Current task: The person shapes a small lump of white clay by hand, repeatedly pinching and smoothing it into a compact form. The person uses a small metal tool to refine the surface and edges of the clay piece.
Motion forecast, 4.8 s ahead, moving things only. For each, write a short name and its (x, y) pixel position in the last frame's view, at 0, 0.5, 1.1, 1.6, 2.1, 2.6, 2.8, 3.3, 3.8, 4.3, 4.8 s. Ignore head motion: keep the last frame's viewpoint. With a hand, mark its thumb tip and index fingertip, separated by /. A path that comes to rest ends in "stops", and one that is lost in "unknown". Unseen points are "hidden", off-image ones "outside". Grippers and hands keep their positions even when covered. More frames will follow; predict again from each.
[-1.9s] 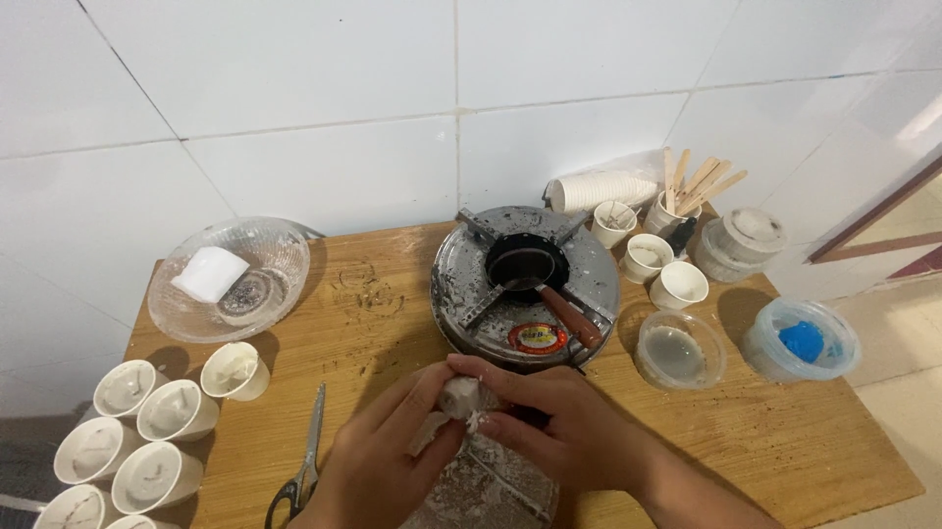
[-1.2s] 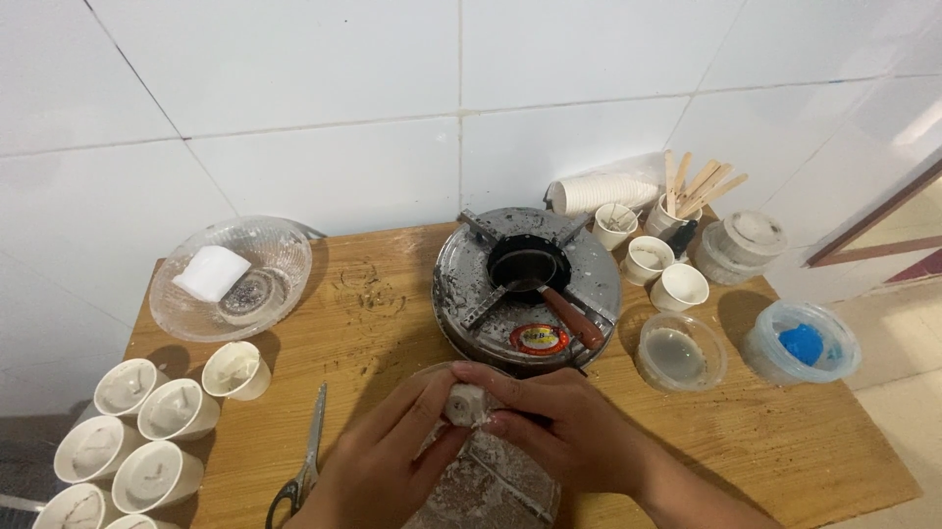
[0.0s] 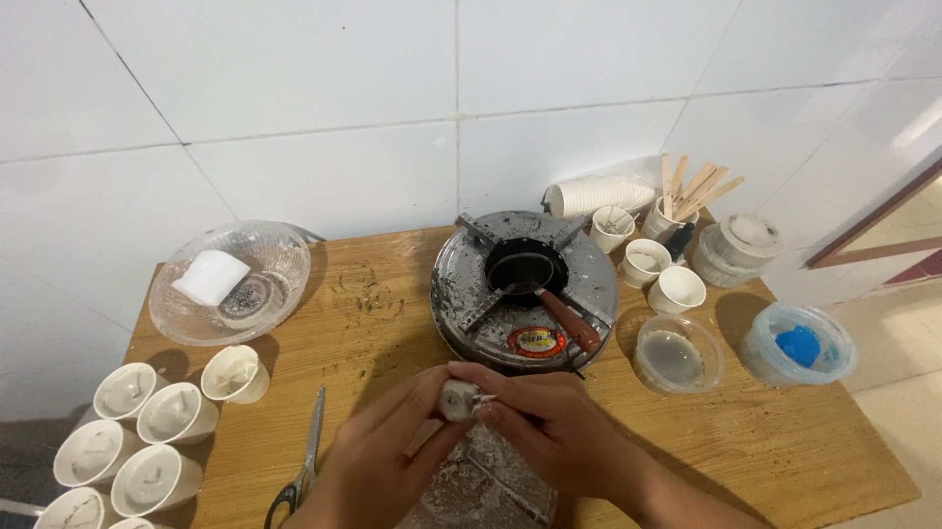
small white clay lump: (458, 400) (453, 399) (458, 397) (461, 398) (443, 391) (394, 357) (368, 423) (338, 508) (350, 489) (369, 487) (421, 442)
small metal sculpting tool: (484, 398) hidden hidden hidden hidden hidden hidden hidden (600, 363) (540, 325) (552, 308)
round metal stove: (524, 291) (524, 291) (524, 291) (524, 291) (524, 291) (524, 291) (524, 291) (524, 291) (524, 287) (486, 260) (464, 262)
clear glass bowl with clay crumbs and spoon: (475, 475) (475, 475) (475, 475) (475, 475) (475, 475) (475, 475) (475, 475) (475, 475) (475, 475) (462, 475) (500, 442)
left hand: (464, 427)/(454, 378) (455, 418)/(447, 373) (466, 424)/(452, 372) (470, 424)/(450, 374) (447, 418)/(442, 374) (408, 381)/(408, 348) (381, 448)/(382, 388) outside/(346, 459) (360, 500)/(357, 461) (376, 490)/(370, 436) (435, 456)/(414, 399)
right hand: (483, 411)/(455, 365) (478, 424)/(450, 361) (478, 418)/(453, 363) (483, 408)/(451, 365) (480, 409)/(449, 364) (521, 444)/(487, 432) (542, 440)/(507, 439) (585, 474)/(547, 471) (615, 388)/(601, 384) (553, 343)/(554, 354) (568, 330)/(556, 329)

